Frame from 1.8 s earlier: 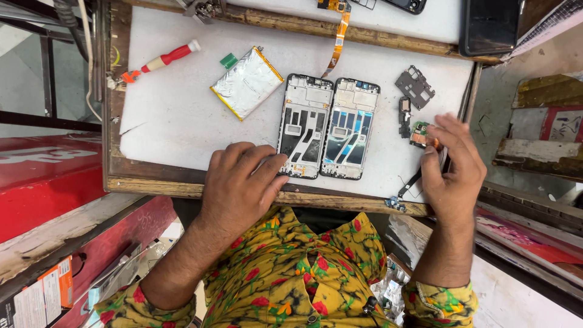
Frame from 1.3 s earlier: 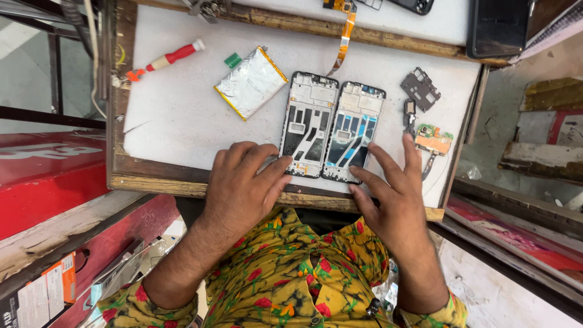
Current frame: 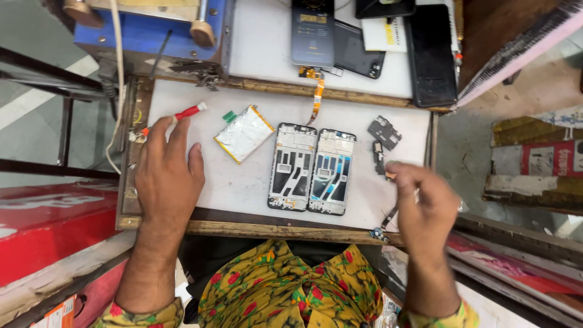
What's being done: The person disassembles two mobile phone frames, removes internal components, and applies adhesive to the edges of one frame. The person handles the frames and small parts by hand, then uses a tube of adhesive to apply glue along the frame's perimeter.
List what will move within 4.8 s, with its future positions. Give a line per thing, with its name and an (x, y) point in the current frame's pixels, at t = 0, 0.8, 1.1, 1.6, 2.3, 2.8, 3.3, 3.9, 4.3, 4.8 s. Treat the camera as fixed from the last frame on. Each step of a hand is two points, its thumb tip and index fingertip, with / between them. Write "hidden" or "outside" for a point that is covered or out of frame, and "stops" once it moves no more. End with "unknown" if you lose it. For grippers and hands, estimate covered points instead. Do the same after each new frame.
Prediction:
left hand: (199, 148)/(185, 123) (271, 219)/(271, 193) (272, 216)/(271, 192) (244, 190)/(240, 176) (259, 199)/(254, 181) (274, 222)/(272, 200) (226, 180)/(220, 161) (177, 93)/(165, 81) (182, 90)/(176, 84) (169, 93)/(167, 85)
right hand: (398, 173)/(394, 167) (332, 223)/(331, 205) (336, 223)/(334, 206) (352, 204)/(355, 181) (346, 188)/(347, 175) (345, 207)/(346, 183) (337, 205)/(342, 183) (311, 188)/(332, 148) (310, 187)/(337, 141) (320, 193)/(343, 151)

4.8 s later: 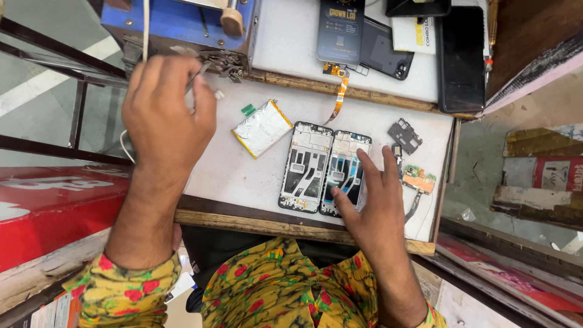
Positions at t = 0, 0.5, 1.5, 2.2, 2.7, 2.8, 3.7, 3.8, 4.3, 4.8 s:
silver phone frame with black strips: (306, 168) (306, 168) (306, 168) (319, 173) (310, 171) (309, 170) stops
thin metal blade: (199, 75) hidden hidden (312, 195) hidden hidden hidden hidden hidden hidden
left hand: (195, 76)/(194, 68) (327, 237)/(328, 228) (324, 230)/(323, 222) (301, 206)/(300, 192) (312, 183)/(312, 169) (312, 183)/(310, 168) (313, 174)/(314, 161) stops
right hand: (336, 190)/(364, 149) (369, 176)/(379, 143) (338, 147)/(328, 122) (341, 181)/(341, 164) (333, 183)/(335, 164) (331, 182)/(333, 163) (333, 176)/(334, 164) stops

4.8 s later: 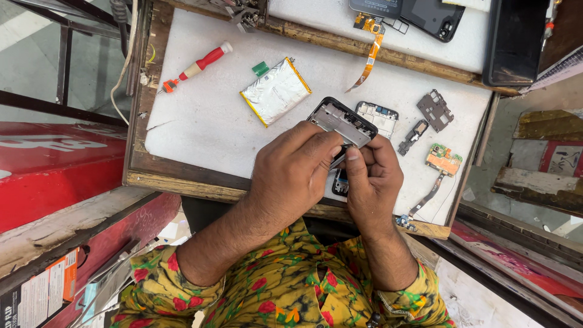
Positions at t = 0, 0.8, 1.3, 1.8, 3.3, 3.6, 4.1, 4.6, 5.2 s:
silver phone frame with black strips: (331, 138) (327, 133) (329, 131) (334, 133) (326, 125) (326, 124) (328, 125) (329, 135) (330, 148)
left hand: (334, 150)/(338, 133) (341, 156)/(343, 140) (347, 160)/(344, 147) (320, 153)/(315, 143) (322, 167)/(323, 149) (323, 171)/(324, 152) (321, 167)/(320, 151) (320, 169)/(320, 152) (318, 170)/(315, 155)
right hand: (353, 151)/(355, 137) (337, 166)/(352, 133) (338, 165)/(353, 133) (335, 168)/(361, 123) (324, 172)/(361, 134) (325, 172)/(360, 136) (327, 169)/(365, 129) (328, 167)/(385, 110) (333, 166)/(378, 135)

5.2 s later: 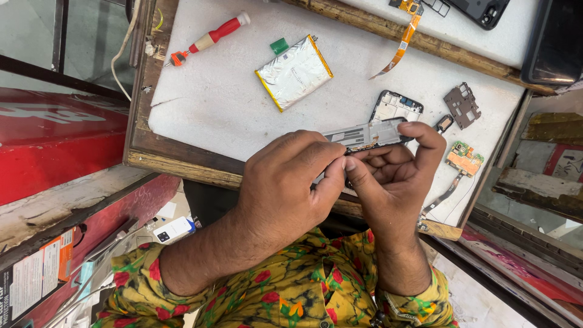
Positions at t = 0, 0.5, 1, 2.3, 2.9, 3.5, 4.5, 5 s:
silver phone frame with black strips: (351, 139) (349, 145) (351, 142) (354, 136) (351, 139) (353, 139) (344, 109) (316, 118)
left hand: (338, 164)/(337, 147) (334, 162)/(336, 150) (339, 159)/(339, 149) (340, 157)/(340, 147) (344, 157)/(342, 145) (340, 156)/(340, 148) (294, 158)/(297, 147) (300, 150)/(297, 138)
right hand: (350, 159)/(402, 128) (371, 159)/(396, 133) (378, 155)/(394, 128) (382, 149)/(399, 124) (370, 151)/(395, 130) (367, 151)/(395, 131) (377, 154)/(390, 150) (358, 146)/(364, 139)

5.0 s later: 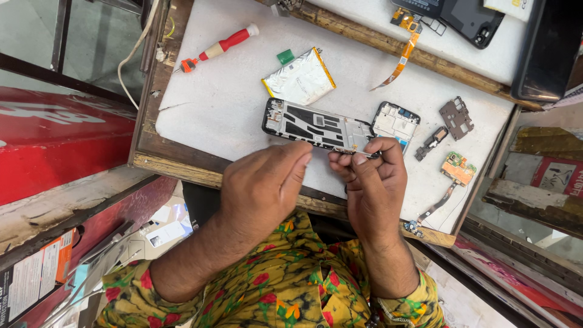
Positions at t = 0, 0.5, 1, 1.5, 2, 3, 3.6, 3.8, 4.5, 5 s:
silver phone frame with black strips: (321, 128) (322, 121) (326, 118) (327, 126) (341, 129) stops
left hand: (306, 158)/(304, 145) (320, 161)/(320, 146) (322, 156)/(323, 134) (326, 160)/(325, 140) (330, 175)/(339, 154) (336, 177)/(350, 160) (337, 174)/(349, 155) (335, 171)/(350, 149) (342, 176)/(356, 161) (332, 171)/(345, 162)
right hand: (360, 155)/(366, 149) (356, 157)/(366, 151) (356, 159)/(366, 154) (347, 164)/(364, 149) (359, 168)/(378, 164) (366, 171)/(387, 168) (365, 167)/(379, 159) (365, 167)/(379, 162) (364, 170)/(380, 167) (360, 170)/(375, 165)

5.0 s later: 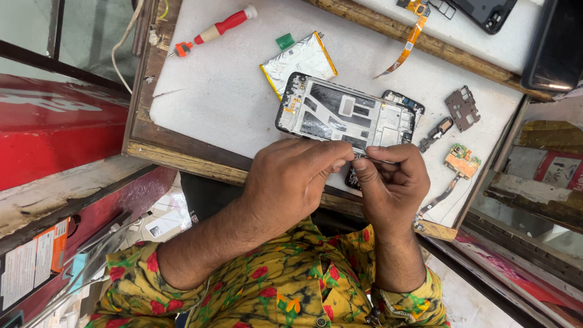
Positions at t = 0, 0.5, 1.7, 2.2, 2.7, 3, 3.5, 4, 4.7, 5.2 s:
silver phone frame with black strips: (345, 117) (343, 120) (324, 117) (318, 117) (317, 124) (316, 124) (323, 123) (300, 112) (307, 114) (307, 116)
left hand: (332, 161)/(346, 151) (334, 157)/(339, 138) (335, 151)/(342, 134) (329, 147)/(333, 136) (329, 160)/(334, 145) (332, 153)/(333, 143) (326, 145)/(325, 136) (320, 148)/(319, 139) (346, 165)/(355, 151) (312, 164)/(310, 116)
right hand: (362, 161)/(377, 155) (358, 162)/(372, 151) (376, 142)/(363, 118) (372, 138)/(353, 118) (362, 146)/(362, 118) (361, 147)/(362, 119) (360, 142)/(376, 101) (363, 116)/(370, 85) (411, 197)/(411, 190) (365, 173)/(369, 155)

